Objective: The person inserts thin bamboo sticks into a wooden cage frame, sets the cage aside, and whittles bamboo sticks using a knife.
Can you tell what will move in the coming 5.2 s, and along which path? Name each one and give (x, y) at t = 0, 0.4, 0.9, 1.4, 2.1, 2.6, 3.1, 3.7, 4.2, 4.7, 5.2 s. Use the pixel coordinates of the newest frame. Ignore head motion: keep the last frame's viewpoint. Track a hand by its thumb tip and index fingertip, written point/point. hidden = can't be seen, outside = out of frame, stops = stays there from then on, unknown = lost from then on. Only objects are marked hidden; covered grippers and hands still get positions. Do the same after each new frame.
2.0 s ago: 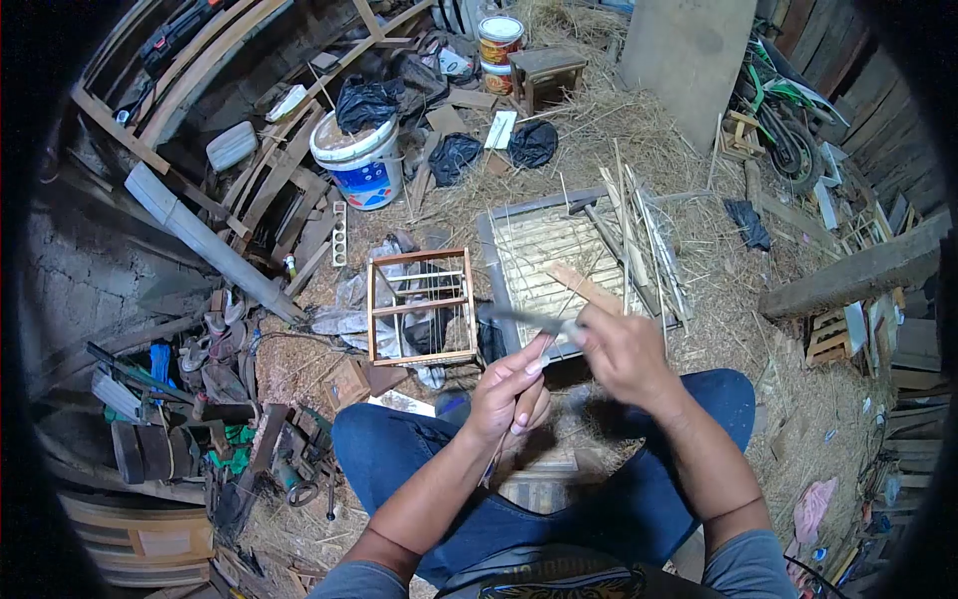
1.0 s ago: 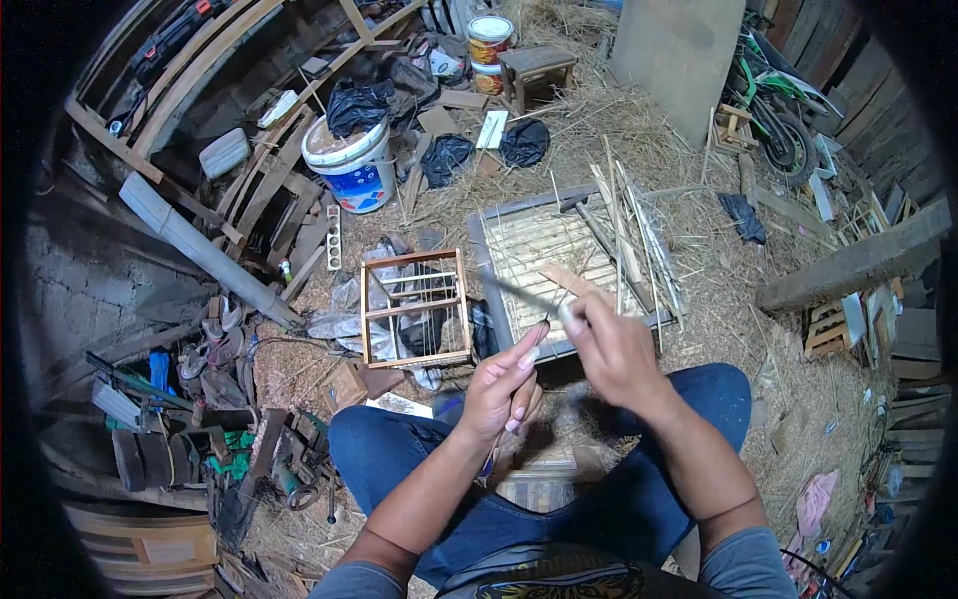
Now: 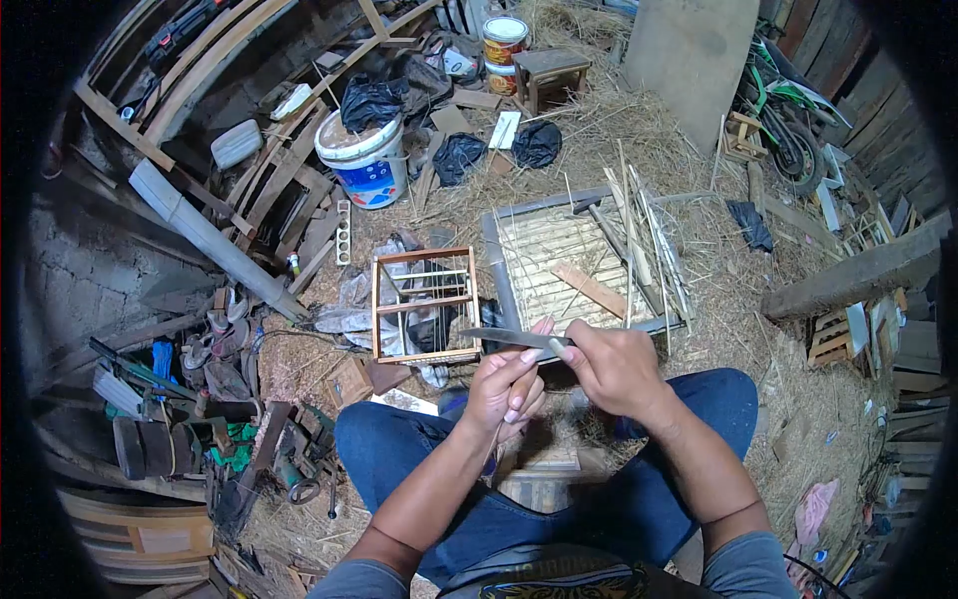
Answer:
black-handled knife: (539, 341) (565, 301) (547, 324) (544, 328) (574, 280) (547, 339) (545, 340) (536, 346) (537, 342) (602, 238) (538, 341)
thin bamboo stick: (512, 395) (514, 388) (522, 387) (524, 379) (531, 382) (523, 392) (523, 391) (520, 398) (516, 391) (534, 390) (511, 393)
left hand: (527, 351)/(549, 327) (529, 355)/(552, 326) (529, 353)/(547, 326) (537, 359)/(554, 329) (543, 357)/(558, 329) (535, 364)/(562, 341) (539, 362)/(560, 344) (534, 357)/(552, 332) (526, 359)/(545, 332) (548, 369)/(567, 342) (526, 352)/(549, 333)
right hand: (562, 350)/(580, 347) (591, 309)/(599, 307) (572, 335)/(587, 335) (571, 336)/(578, 329) (595, 291)/(595, 294) (569, 345)/(589, 345) (570, 342)/(590, 345) (561, 348)/(581, 350) (561, 346)/(579, 346) (587, 273)/(588, 295) (561, 350)/(584, 349)

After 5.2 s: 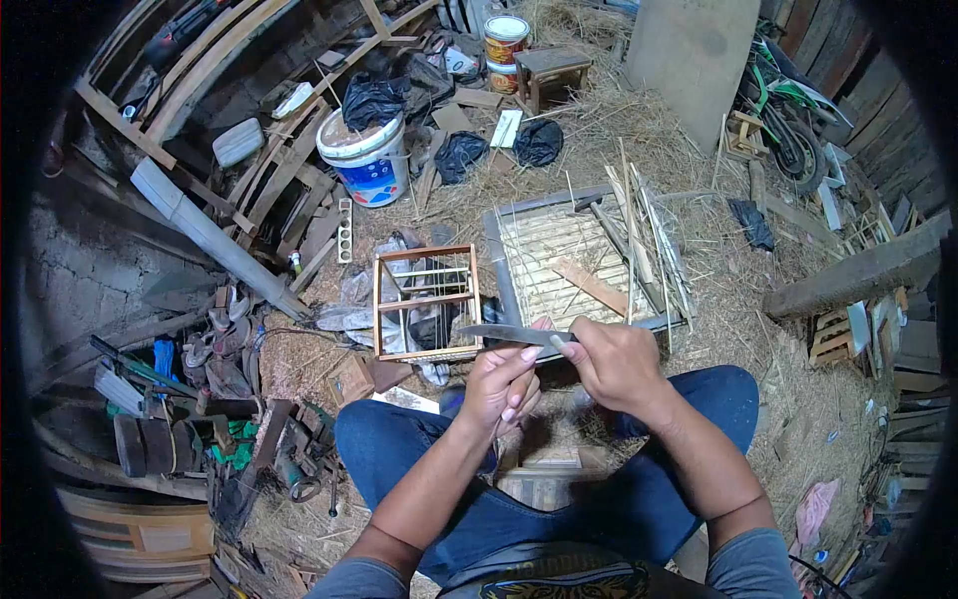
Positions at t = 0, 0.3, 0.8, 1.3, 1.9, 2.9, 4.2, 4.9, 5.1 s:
black-handled knife: (539, 337) (571, 301) (535, 333) (541, 329) (553, 320) (538, 340) (552, 319) (574, 280) (593, 255)
thin bamboo stick: (512, 389) (511, 386) (511, 385) (509, 386) (510, 391) (515, 390) (517, 388) (513, 389) (528, 377)
left hand: (527, 348)/(550, 329) (525, 354)/(548, 327) (525, 349)/(548, 328) (522, 345)/(543, 323) (525, 358)/(547, 328) (528, 355)/(549, 333) (535, 369)/(550, 326) (526, 371)/(545, 325) (536, 371)/(558, 328)
right hand: (562, 346)/(585, 345) (586, 311)/(606, 315) (558, 340)/(578, 341) (561, 332)/(583, 337) (577, 326)/(592, 329) (559, 348)/(580, 349) (573, 323)/(591, 326) (585, 300)/(590, 300) (578, 288)/(577, 303)

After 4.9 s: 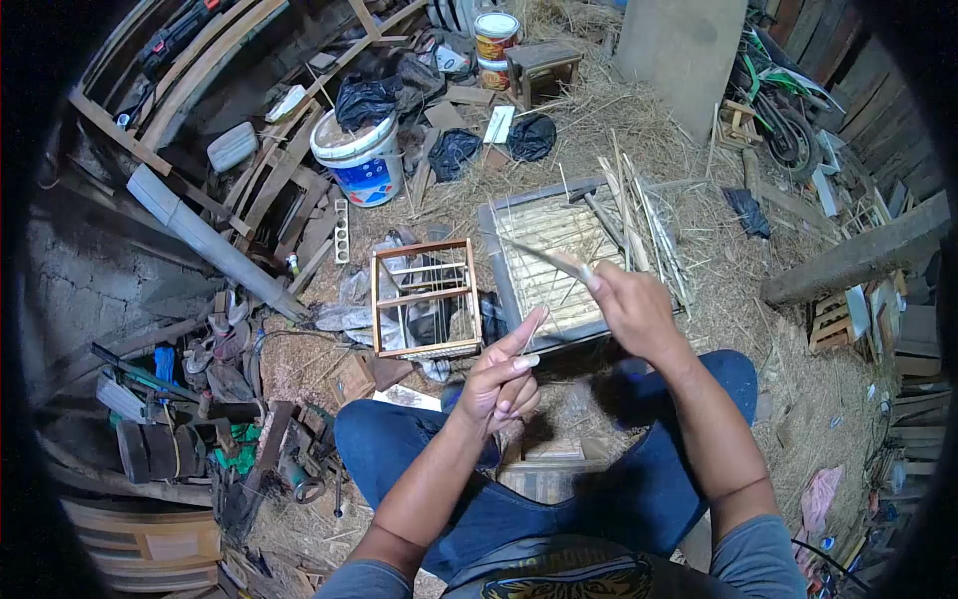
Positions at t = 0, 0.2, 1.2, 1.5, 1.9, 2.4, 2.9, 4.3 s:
black-handled knife: (569, 268) (587, 241) (526, 336) (529, 334) (531, 334) (541, 329) (570, 292) (593, 251)
thin bamboo stick: (512, 377) (527, 365) (513, 378) (514, 381) (512, 381) (515, 377) (508, 379) (532, 380)
left hand: (525, 359)/(542, 313) (534, 359)/(554, 316) (527, 342)/(543, 315) (530, 347)/(552, 323) (525, 340)/(548, 348) (528, 339)/(548, 324) (518, 341)/(539, 314) (539, 361)/(567, 336)
right hand: (581, 286)/(586, 287) (573, 275)/(573, 289) (556, 335)/(567, 333) (552, 334)/(565, 334) (556, 340)/(572, 341) (564, 334)/(582, 334) (588, 300)/(603, 305) (574, 290)/(578, 306)

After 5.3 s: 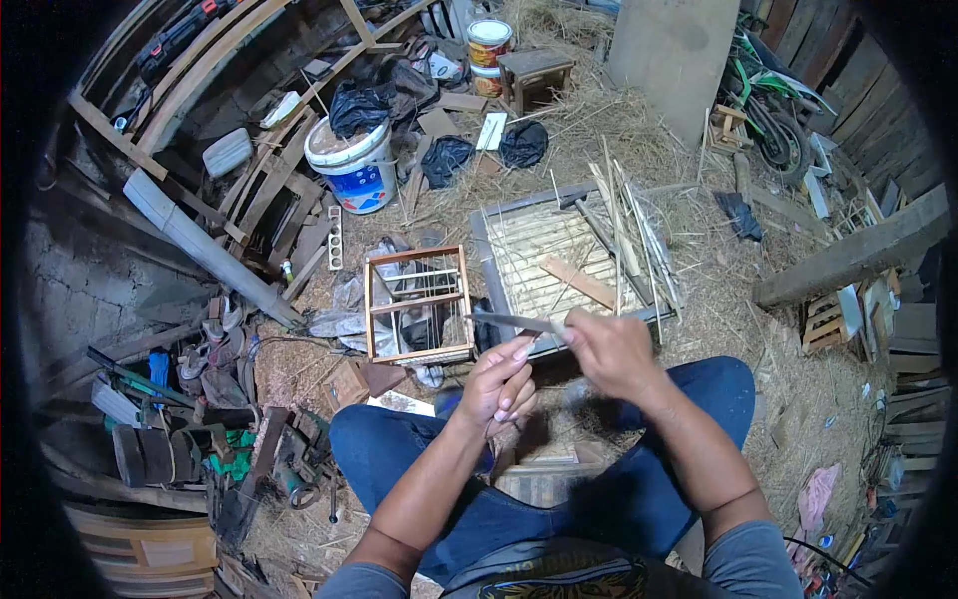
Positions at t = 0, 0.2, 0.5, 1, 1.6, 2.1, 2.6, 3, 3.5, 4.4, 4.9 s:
black-handled knife: (539, 325) (539, 323) (569, 288) (553, 283) (540, 324) (560, 294) (561, 277) (537, 331) (532, 323) (556, 281) (562, 280)
right hand: (562, 330)/(577, 334) (562, 327)/(577, 330) (587, 299)/(597, 305) (567, 308)/(552, 293) (560, 334)/(570, 327) (575, 309)/(577, 301) (569, 299)/(573, 307) (559, 338)/(574, 335) (554, 336)/(571, 332) (576, 300)/(578, 287) (573, 301)/(580, 299)

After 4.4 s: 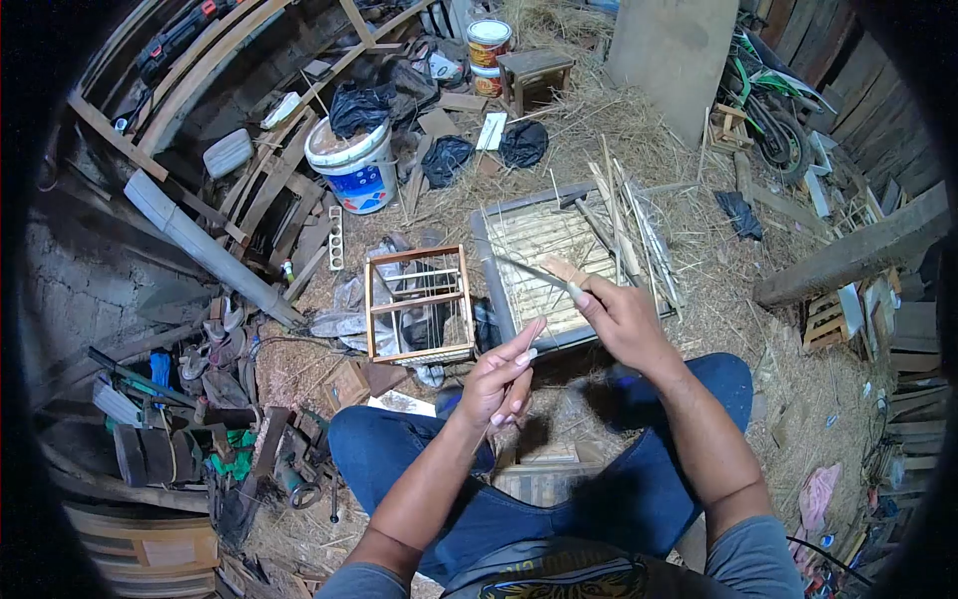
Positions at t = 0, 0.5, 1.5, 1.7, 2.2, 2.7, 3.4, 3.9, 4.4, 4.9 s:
black-handled knife: (555, 280) (558, 279) (572, 275) (557, 276) (537, 290) (538, 302) stops
thin bamboo stick: (516, 376) (525, 376) (518, 378) (509, 380) (492, 386) (499, 382) (500, 389) (483, 388) (530, 356) (537, 335)
wooden cage frame: (419, 304) (419, 304) (419, 304) (419, 304) (419, 304) (419, 304) (419, 304) (419, 304) (418, 306) (362, 304)
left hand: (525, 353)/(541, 319) (534, 351)/(549, 323) (528, 355)/(542, 330) (510, 338)/(523, 323) (494, 343)/(499, 335) (458, 318)/(467, 327) (469, 336)/(472, 330) (454, 346)/(447, 318) (403, 307)/(398, 298) (334, 292)/(322, 298)
right hand: (575, 299)/(577, 285) (571, 300)/(579, 298) (581, 280)/(569, 280) (564, 291)/(575, 282) (548, 302)/(562, 292) (481, 364)/(489, 371) (478, 369)/(485, 374) (471, 381)/(472, 383) (512, 324)/(512, 326) (515, 312)/(515, 316)

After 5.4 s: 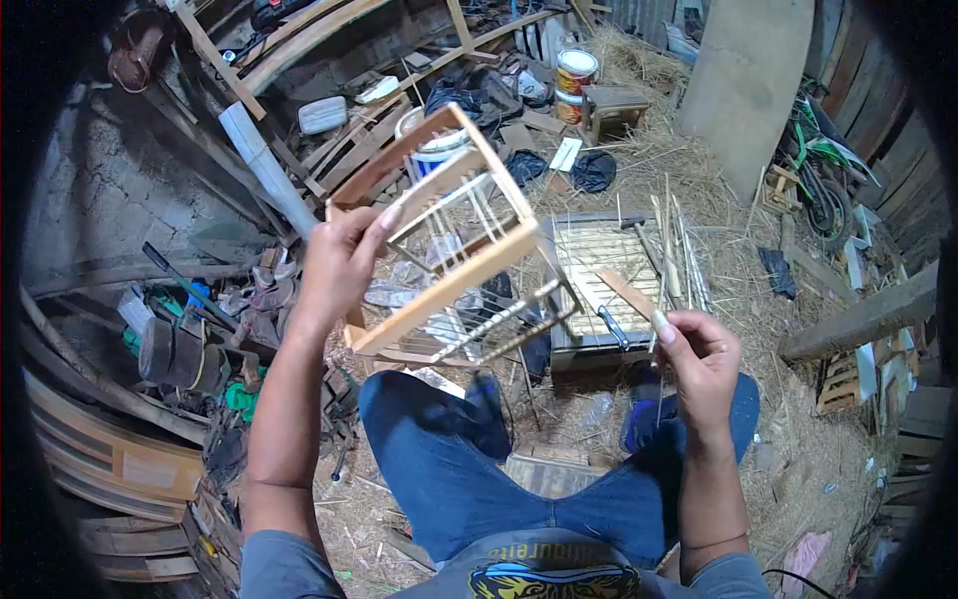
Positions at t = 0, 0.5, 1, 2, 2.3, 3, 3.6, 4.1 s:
thin bamboo stick: (662, 356) (690, 366) (667, 309) (665, 315) (651, 303) (672, 368) (662, 365) (661, 371)
wooden cage frame: (449, 244) (559, 283) (572, 284) (572, 283) (571, 284) (579, 289) stops
left hand: (386, 216)/(387, 234) (530, 239)/(507, 257) (556, 235)/(526, 256) (561, 232)/(534, 251) (569, 241)/(534, 258) (590, 257)/(555, 263) (590, 258)/(551, 266) (592, 263)/(559, 266)
right hand: (661, 327)/(658, 319) (690, 372)/(686, 366) (687, 314)/(687, 323) (680, 302)/(681, 312) (668, 297)/(674, 301) (660, 296)/(672, 301) (652, 283)/(663, 291) (653, 294)/(661, 301)

